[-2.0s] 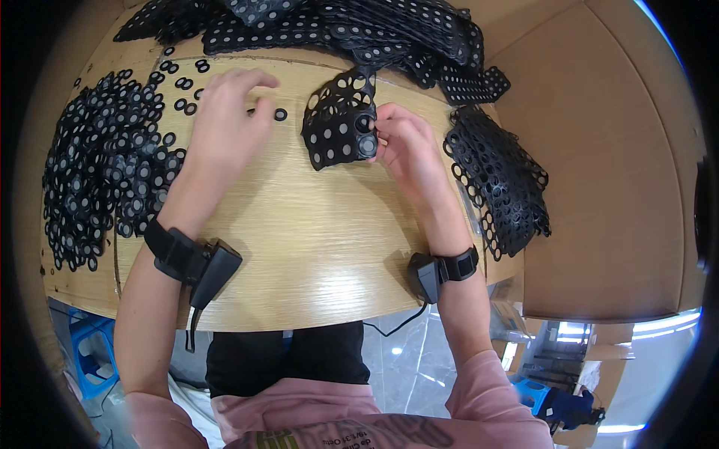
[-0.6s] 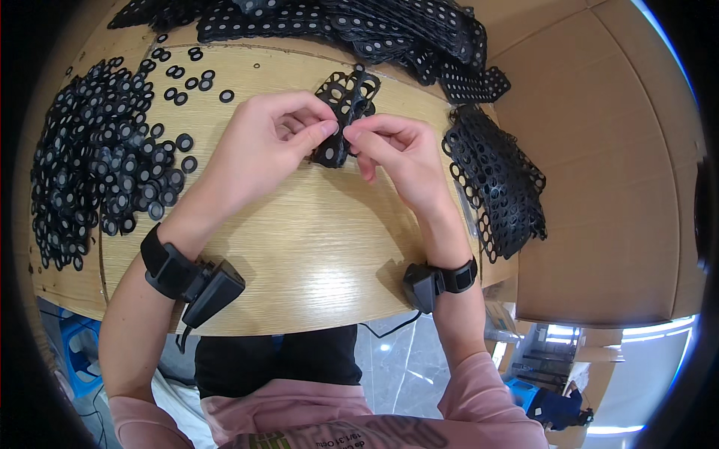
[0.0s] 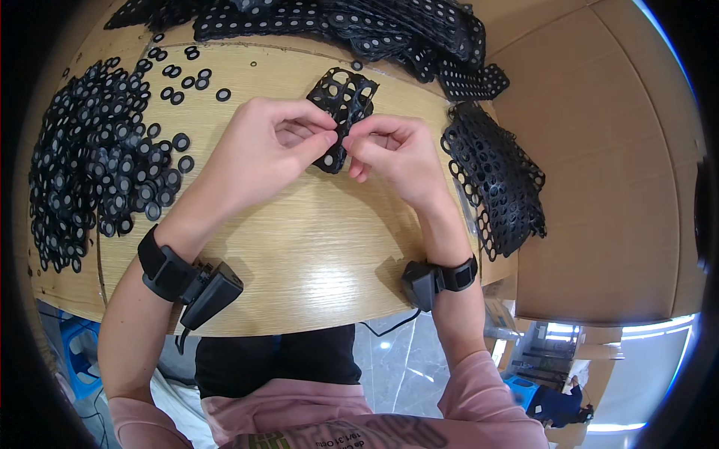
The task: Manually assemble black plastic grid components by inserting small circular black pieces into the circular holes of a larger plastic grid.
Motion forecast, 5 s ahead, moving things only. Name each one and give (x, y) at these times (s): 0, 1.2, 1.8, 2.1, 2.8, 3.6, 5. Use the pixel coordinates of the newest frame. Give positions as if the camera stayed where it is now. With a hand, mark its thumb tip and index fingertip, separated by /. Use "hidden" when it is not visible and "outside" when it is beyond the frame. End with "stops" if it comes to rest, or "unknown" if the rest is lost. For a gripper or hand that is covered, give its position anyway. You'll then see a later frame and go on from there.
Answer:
black perforated grid sheet: (342, 116) (335, 106) (331, 114) (344, 105) (332, 107) (329, 107) (330, 98)
left hand: (327, 141)/(331, 130) (321, 154)/(314, 147) (307, 127)/(299, 131) (250, 99)/(245, 102) (324, 110)/(319, 102) (327, 118)/(309, 92) (315, 148)/(309, 146)
right hand: (350, 142)/(345, 142) (327, 161)/(327, 154) (353, 140)/(353, 137) (378, 123)/(374, 123) (361, 124)/(366, 122) (343, 136)/(339, 136) (323, 156)/(326, 154)

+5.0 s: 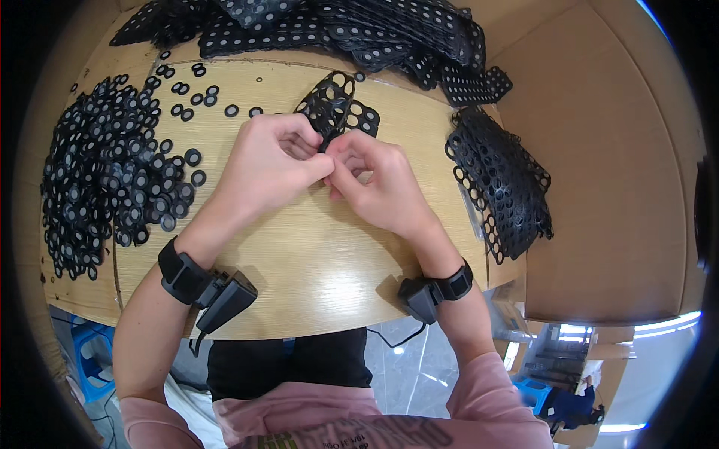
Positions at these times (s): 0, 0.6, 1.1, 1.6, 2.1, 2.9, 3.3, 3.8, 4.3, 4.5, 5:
black perforated grid sheet: (335, 110) (335, 120) (342, 117) (338, 121) (339, 121) (334, 118) (335, 121) (344, 117) (337, 106) (312, 104) (288, 94)
left hand: (322, 159)/(316, 156) (301, 133)/(293, 144) (314, 117)/(323, 123) (330, 124)/(338, 122) (332, 135)/(328, 134) (324, 162)/(322, 161) (323, 155)/(321, 155) (236, 95)/(234, 103) (327, 121)/(320, 136) (264, 56)/(273, 69) (195, 19)/(218, 29)
right hand: (330, 166)/(333, 164) (363, 143)/(360, 140) (364, 135)/(363, 135) (353, 147)/(352, 145) (348, 148)/(344, 150) (335, 173)/(337, 172) (345, 167)/(346, 165) (392, 124)/(382, 125) (363, 140)/(352, 137) (404, 115)/(403, 108) (374, 142)/(381, 124)

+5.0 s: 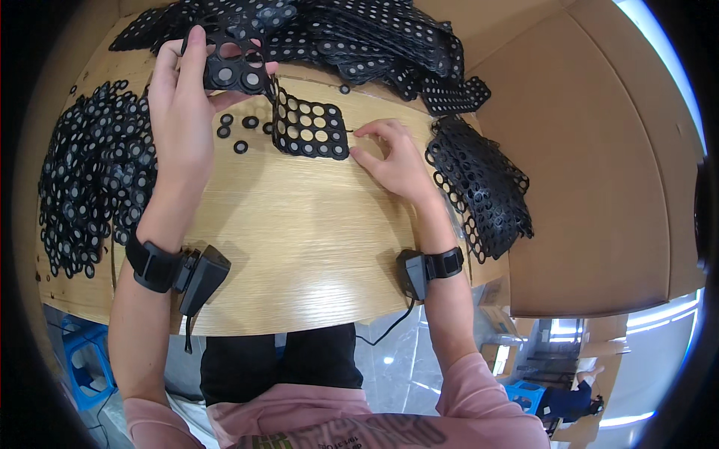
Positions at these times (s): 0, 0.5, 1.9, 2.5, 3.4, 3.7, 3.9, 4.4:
black perforated grid sheet: (279, 108) (600, 59) (316, 363) (330, 273) (296, 269) (294, 274) (297, 270) (303, 251)
tape-wrapped metal blade: (449, 217) (449, 217) (449, 217) (449, 217) (404, 263) (398, 236) (383, 248) (301, 315)
right hand: (356, 152)/(362, 135) (367, 149)/(369, 135) (421, 362)/(425, 354) (447, 245)/(450, 232) (413, 242)/(407, 251) (405, 215)/(398, 228) (383, 219)/(369, 233) (276, 299)/(292, 313)

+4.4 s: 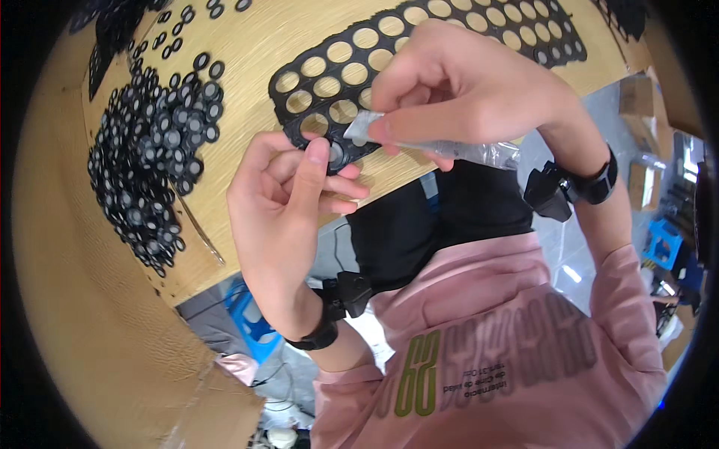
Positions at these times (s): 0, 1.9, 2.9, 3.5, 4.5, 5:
black perforated grid sheet: (393, 51) (398, 24) (417, 36) (413, 27) (415, 27) (423, 22)
tape-wrapped metal blade: (433, 143) (490, 137) hidden (507, 132) (518, 149) (521, 144)
left hand: (319, 142)/(314, 154) (340, 127)/(334, 134) (346, 128)/(332, 120) (361, 127)/(345, 116) (363, 117)/(344, 111) (351, 114)/(330, 107)
right hand: (382, 134)/(418, 145) (426, 119)/(444, 134) (407, 124)/(436, 129) (442, 114)/(445, 128) (436, 117)/(458, 131) (437, 108)/(454, 122)

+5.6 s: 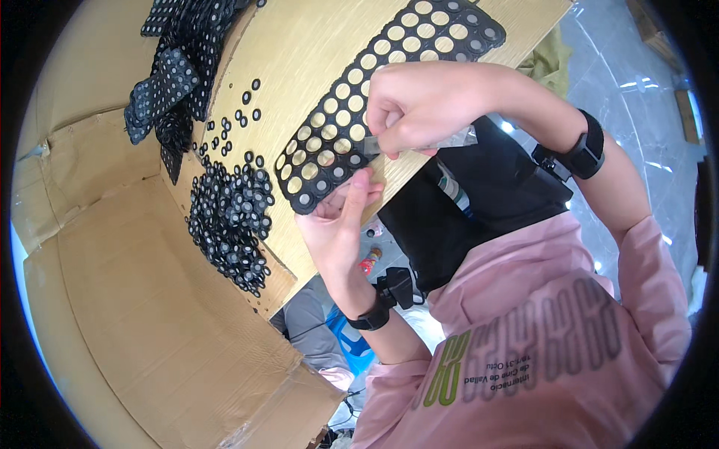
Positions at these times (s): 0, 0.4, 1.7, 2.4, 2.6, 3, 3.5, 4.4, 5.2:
black perforated grid sheet: (362, 92) (353, 97) (355, 84) (349, 116) (349, 116) (349, 116) (349, 116) (356, 106) (349, 98)
tape-wrapped metal blade: (429, 143) (430, 143) (449, 148) (398, 107) (406, 99) (408, 88) (414, 85) (400, 108) (402, 122)
left hand: (355, 170)/(347, 156) (346, 159)/(334, 152) (345, 153)/(336, 151) (339, 323)/(333, 304) (345, 309)/(338, 290) (337, 292)/(331, 274) (312, 261)/(298, 253) (282, 172)/(286, 150) (338, 156)/(341, 158)
right hand: (397, 142)/(406, 151) (393, 142)/(398, 147) (387, 139)/(412, 131) (367, 104)/(386, 117) (373, 87)/(391, 103) (372, 73)/(390, 89) (375, 72)/(393, 87) (360, 108)/(372, 123) (360, 116)/(377, 126)

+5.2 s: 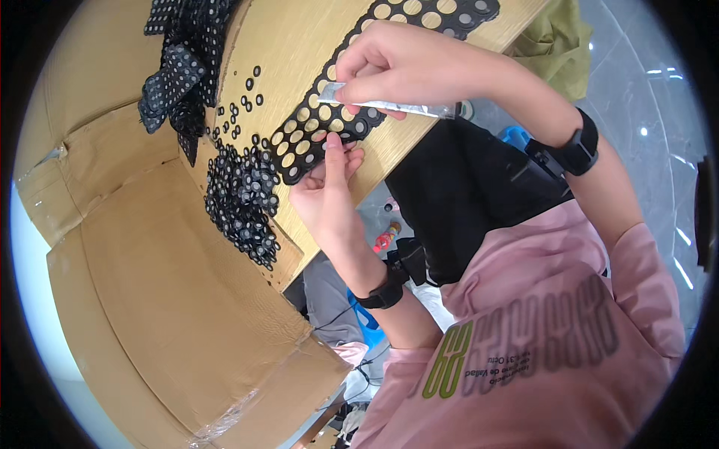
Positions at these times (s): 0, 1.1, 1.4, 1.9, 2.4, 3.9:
black perforated grid sheet: (343, 81) (342, 104) (357, 95) (359, 88) (351, 94) (364, 73)
tape-wrapped metal blade: (388, 104) (380, 98) (379, 81) (412, 107) (373, 114) (429, 103)
left hand: (333, 138)/(338, 140) (322, 138)/(317, 127) (350, 122)/(348, 127) (350, 132)/(347, 133) (346, 129)/(341, 130) (359, 120)/(360, 124)
right hand: (342, 102)/(364, 109) (354, 89)/(395, 91) (346, 72)/(361, 94) (370, 104)/(405, 109) (394, 109)/(426, 116) (394, 97)/(426, 99)

